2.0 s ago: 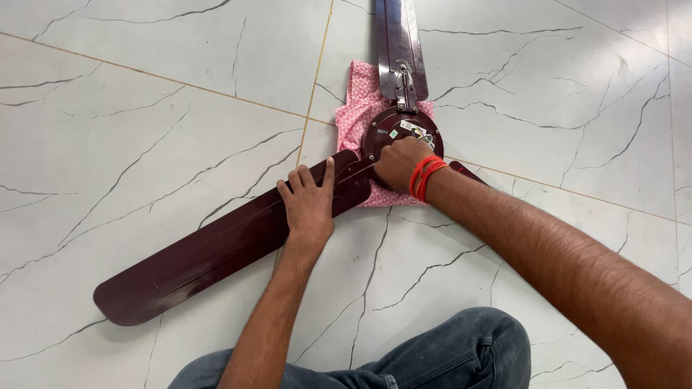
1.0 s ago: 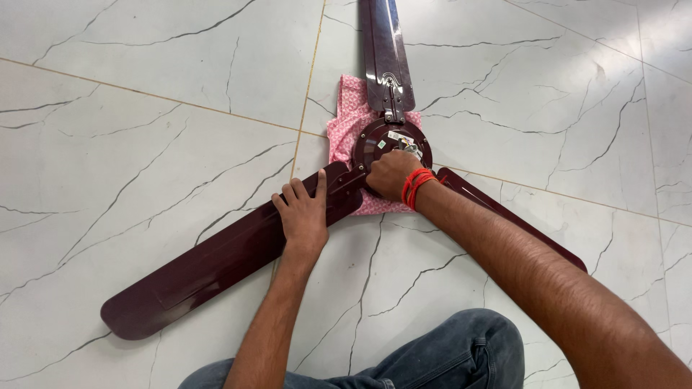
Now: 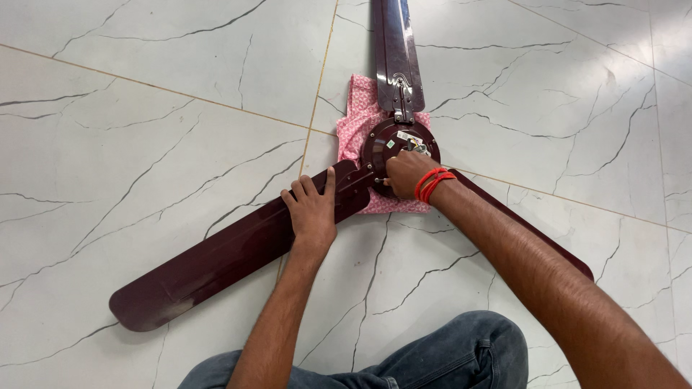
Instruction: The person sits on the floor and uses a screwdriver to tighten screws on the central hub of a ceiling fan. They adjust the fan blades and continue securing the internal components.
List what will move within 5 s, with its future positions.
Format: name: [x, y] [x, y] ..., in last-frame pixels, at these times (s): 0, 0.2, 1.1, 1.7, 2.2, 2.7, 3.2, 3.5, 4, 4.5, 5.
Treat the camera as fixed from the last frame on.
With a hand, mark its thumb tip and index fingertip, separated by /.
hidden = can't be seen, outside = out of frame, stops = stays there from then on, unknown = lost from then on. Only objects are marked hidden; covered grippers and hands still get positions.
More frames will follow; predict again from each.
screwdriver with clear handle and red cap: [383, 182] [383, 180] [385, 179] [384, 181] [386, 180] [449, 171] [430, 172] stops
right hand: [386, 184]/[403, 182] [382, 181]/[398, 180] [404, 178]/[404, 176] [385, 185]/[400, 183] [386, 179]/[405, 188] [447, 174]/[449, 166] [432, 178]/[434, 172] [429, 178]/[431, 172] [427, 181]/[429, 176] [430, 175]/[433, 176] [433, 177]/[437, 179]

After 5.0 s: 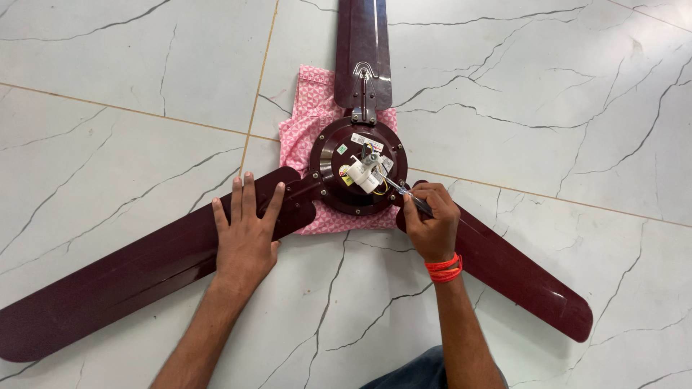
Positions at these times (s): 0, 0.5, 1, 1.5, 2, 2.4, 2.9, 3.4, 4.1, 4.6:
left hand: [275, 243]/[280, 186] [353, 231]/[343, 177] [379, 194]/[352, 157] [373, 192]/[349, 158] [371, 191]/[358, 160] stops
right hand: [407, 195]/[412, 198] [405, 201]/[410, 201] [401, 200]/[411, 202] [409, 189]/[412, 190] [408, 187]/[411, 191] [406, 190]/[408, 196] [406, 193]/[413, 191] [407, 194]/[415, 192] [403, 192]/[396, 190] [401, 194]/[400, 190]

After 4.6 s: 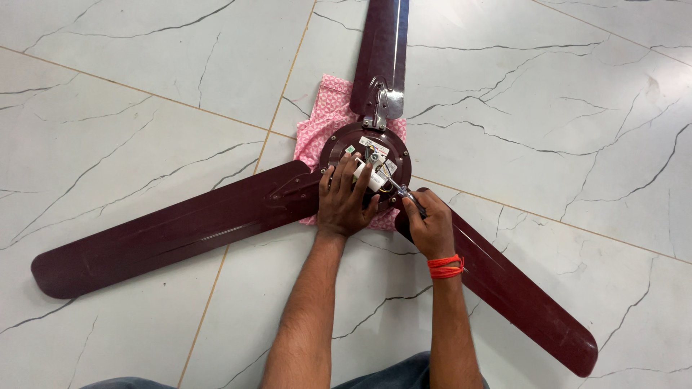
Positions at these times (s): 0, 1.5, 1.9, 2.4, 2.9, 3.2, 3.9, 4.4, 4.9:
right hand: [406, 198]/[406, 196] [401, 198]/[407, 199] [408, 192]/[413, 195] [414, 192]/[417, 195] [413, 193]/[419, 200] [408, 197]/[418, 199] [413, 199]/[417, 199] [416, 199]/[414, 209] [413, 198]/[421, 191]

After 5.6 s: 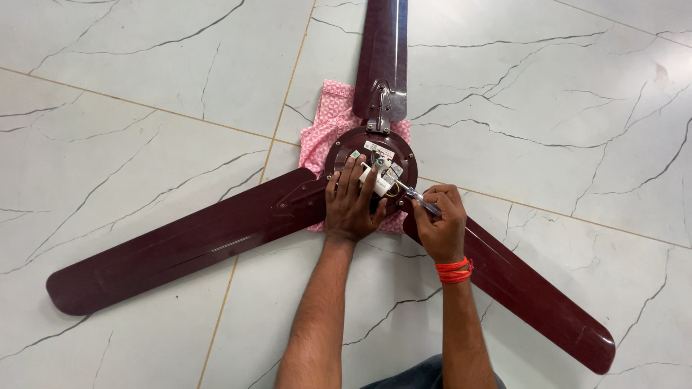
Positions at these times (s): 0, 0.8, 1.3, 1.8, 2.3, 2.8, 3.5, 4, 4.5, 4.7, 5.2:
right hand: [414, 201]/[422, 203] [418, 196]/[426, 201] [413, 198]/[421, 205] [414, 200]/[423, 200] [415, 200]/[425, 199] [411, 199]/[418, 200] [407, 198]/[419, 203] [409, 198]/[417, 198] [408, 199]/[412, 196] [406, 198]/[407, 194] [409, 199]/[403, 217]

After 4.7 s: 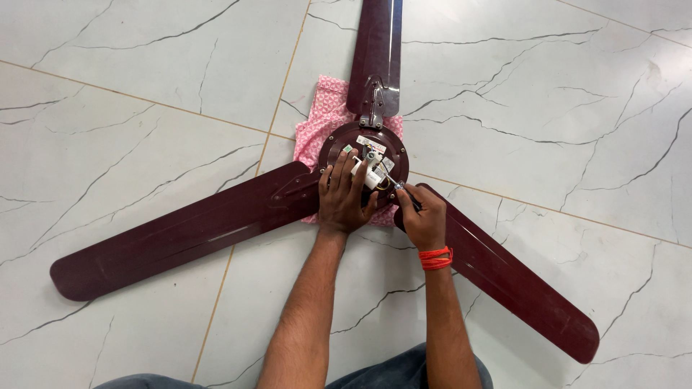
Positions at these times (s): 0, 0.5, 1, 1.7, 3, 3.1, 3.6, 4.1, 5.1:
screwdriver with clear handle and red cap: [402, 189] [397, 189] [399, 189] [399, 188] [397, 187] [396, 188] [438, 182] [437, 193] [425, 180]
right hand: [399, 190]/[400, 186] [403, 191]/[397, 209] [398, 191]/[398, 190] [396, 190]/[399, 184] [401, 184]/[400, 206] [401, 187]/[394, 201] [439, 182]/[441, 179] [437, 194]/[462, 177] [425, 182]/[446, 161]

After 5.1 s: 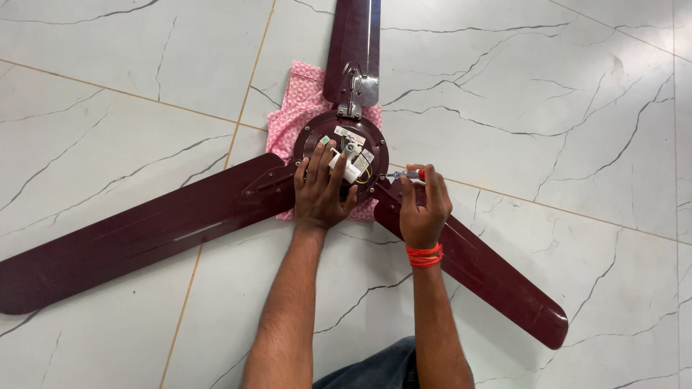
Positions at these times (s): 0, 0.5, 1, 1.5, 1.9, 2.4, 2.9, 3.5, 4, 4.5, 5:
screwdriver with clear handle and red cap: [404, 175] [405, 180] [399, 181] [397, 182] [395, 180] [391, 180] [388, 179] [382, 179] [424, 177] [410, 176] [354, 227]
right hand: [404, 177]/[426, 156] [402, 179]/[421, 160] [394, 182]/[410, 165] [385, 181]/[411, 166] [388, 180]/[405, 158] [379, 180]/[400, 168] [384, 187]/[394, 161] [379, 184]/[391, 162] [417, 178]/[455, 162] [405, 177]/[433, 158] [395, 188]/[396, 161]

